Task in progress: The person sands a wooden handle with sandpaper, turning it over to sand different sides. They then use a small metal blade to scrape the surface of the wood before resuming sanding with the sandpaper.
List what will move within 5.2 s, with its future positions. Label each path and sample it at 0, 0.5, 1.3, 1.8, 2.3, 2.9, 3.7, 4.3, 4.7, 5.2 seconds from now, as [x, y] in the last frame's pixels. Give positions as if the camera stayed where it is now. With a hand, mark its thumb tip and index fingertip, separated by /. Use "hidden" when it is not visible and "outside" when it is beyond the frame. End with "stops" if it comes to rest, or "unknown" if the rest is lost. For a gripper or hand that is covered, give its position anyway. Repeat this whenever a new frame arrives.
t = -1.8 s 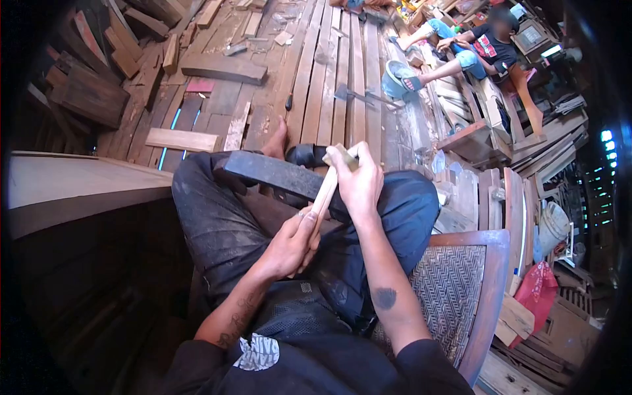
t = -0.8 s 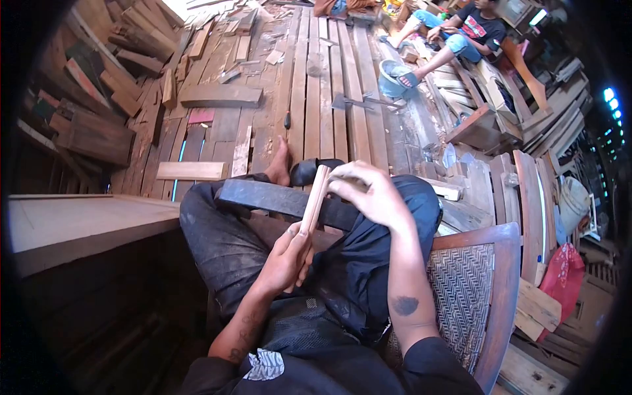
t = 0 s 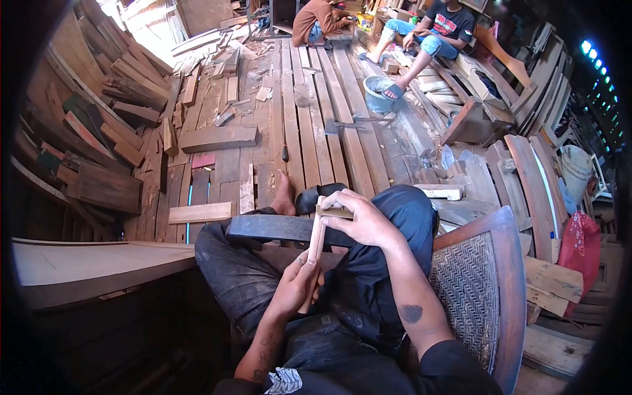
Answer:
light wooden handle: [315, 247] [310, 257] [307, 242] [300, 236] [305, 237] [299, 242] [303, 243] [302, 243] [301, 242] [305, 239]
folded piece of sandpaper: [336, 212] [335, 215] [331, 212] [321, 217] [332, 207] [325, 216] [319, 224] [327, 212] [322, 208] [326, 201]
left hand: [313, 258]/[323, 255] [314, 302]/[315, 270] [310, 282]/[304, 272] [278, 247]/[293, 269] [293, 256]/[302, 271] [291, 257]/[296, 272] [306, 264]/[300, 278] [308, 268]/[301, 280] [307, 270]/[301, 280] [314, 273]/[303, 283]
right hand: [325, 220]/[326, 208] [323, 225]/[325, 208] [324, 218]/[320, 208] [318, 225]/[309, 216] [331, 215]/[324, 205] [329, 222]/[315, 211] [326, 228]/[312, 221] [330, 215]/[321, 208] [333, 217]/[325, 204] [335, 215]/[327, 204]

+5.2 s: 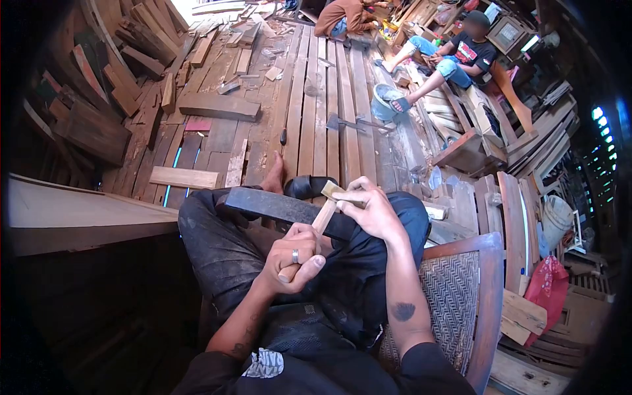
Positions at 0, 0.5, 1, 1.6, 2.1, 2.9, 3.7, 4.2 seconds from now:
light wooden handle: [319, 224] [323, 219] [316, 224] [310, 229] [304, 226] [301, 229] [292, 232] [299, 233]
folded piece of sandpaper: [335, 192] [329, 194] [325, 195] [322, 196] [324, 191] [300, 211] [293, 214] [316, 204]
left hand: [322, 259]/[308, 268] [328, 255]/[307, 260] [262, 252]/[292, 262] [272, 247]/[291, 261] [268, 244]/[285, 264] [303, 266]/[303, 278] [257, 260]/[282, 270] [258, 256]/[291, 264]
right hand: [341, 207]/[335, 194] [339, 209]/[333, 197] [333, 212]/[328, 202] [324, 217]/[318, 206] [326, 205]/[323, 194] [317, 234]/[306, 218] [307, 239]/[298, 222] [320, 222]/[316, 210]

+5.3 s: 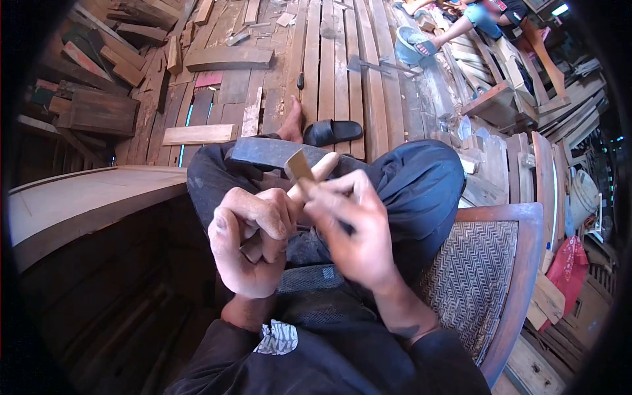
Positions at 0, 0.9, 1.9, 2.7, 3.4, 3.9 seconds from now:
light wooden handle: [295, 195] [295, 197] [298, 203] [310, 197] [315, 191] [276, 241]
folded piece of sandpaper: [301, 171] [302, 179] [321, 160] [313, 166] [317, 161] [314, 160]
left hand: [204, 216]/[272, 230] [192, 268]/[310, 243] [175, 264]/[272, 238] [165, 278]/[285, 251] [167, 240]/[290, 245] [157, 229]/[300, 244]
right hand: [310, 209]/[306, 184] [319, 211]/[308, 188] [334, 189]/[327, 171] [328, 200]/[320, 178] [331, 194]/[324, 171] [331, 196]/[324, 169]

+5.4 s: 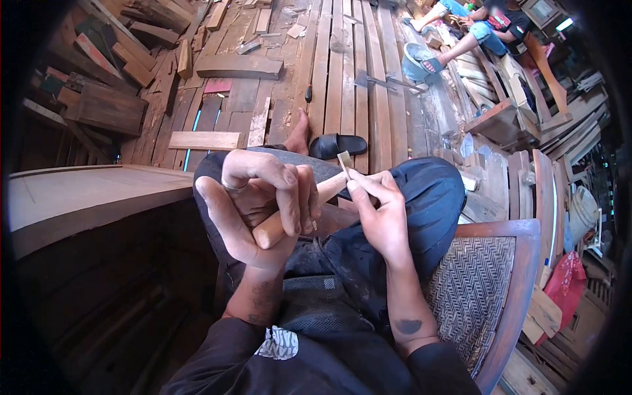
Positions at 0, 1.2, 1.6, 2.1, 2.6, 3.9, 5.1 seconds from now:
light wooden handle: [286, 219] [332, 205] [330, 205] [329, 207] [334, 207] [309, 254] [304, 265]
folded piece of sandpaper: [346, 163] [340, 167] [348, 163] [336, 176] [343, 163] [333, 182] [327, 187]
left hand: [186, 184]/[277, 184] [207, 189]/[299, 216] [205, 189]/[294, 218] [205, 203]/[303, 227] [206, 215]/[320, 232] [210, 223]/[316, 249] [240, 231]/[324, 253]
right hand: [351, 186]/[349, 170] [348, 196]/[345, 176] [353, 178]/[348, 164] [353, 188]/[345, 176] [356, 183]/[351, 170] [338, 222]/[337, 190] [339, 228]/[331, 203]

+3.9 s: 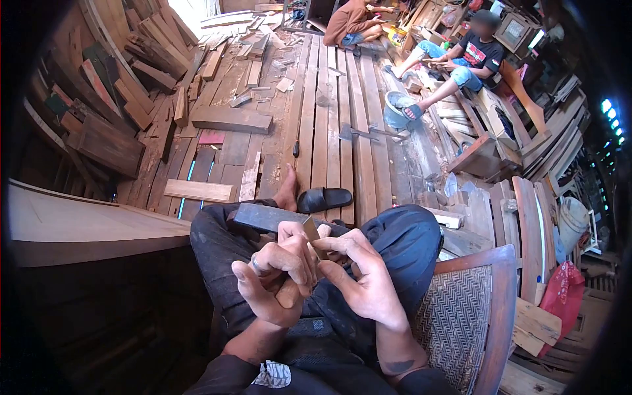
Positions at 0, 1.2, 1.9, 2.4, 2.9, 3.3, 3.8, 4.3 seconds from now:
light wooden handle: [292, 288] [288, 296] [289, 300] [308, 266] [308, 278] [291, 300] [312, 265] [287, 298]
folded piece of sandpaper: [313, 235] [308, 239] [311, 240] [315, 237] [315, 248] [316, 263] [325, 253] [316, 263]
left hand: [220, 264]/[298, 286] [242, 270]/[305, 289] [242, 271]/[305, 296] [238, 270]/[300, 294] [243, 272]/[306, 294] [244, 271]/[307, 294] [237, 266]/[303, 290] [235, 265]/[301, 293]
right hand: [318, 268]/[317, 241] [319, 271]/[312, 252] [320, 276]/[314, 253] [323, 269]/[318, 244] [329, 268]/[324, 252] [327, 278]/[322, 266] [332, 263]/[323, 244] [327, 280]/[318, 266]

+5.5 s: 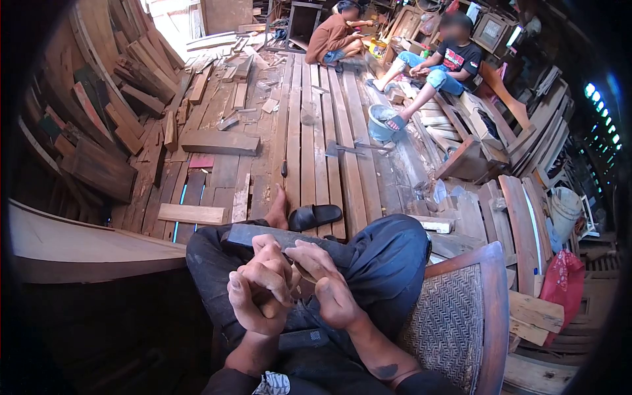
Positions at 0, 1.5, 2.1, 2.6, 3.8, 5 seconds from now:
light wooden handle: [290, 281] [294, 314] [291, 311] [298, 279] [286, 309] [278, 284]
folded piece of sandpaper: [299, 269] [312, 287] [308, 284] [308, 255] [302, 281] [289, 273]
left hand: [225, 272]/[283, 300] [264, 298]/[308, 305] [253, 290]/[299, 301] [239, 283]/[293, 301] [235, 283]/[286, 304] [219, 276]/[271, 297]
right hand: [315, 278]/[292, 254] [319, 289]/[299, 259] [317, 283]/[296, 256] [313, 266]/[298, 247] [310, 284]/[291, 257] [300, 274]/[285, 253]

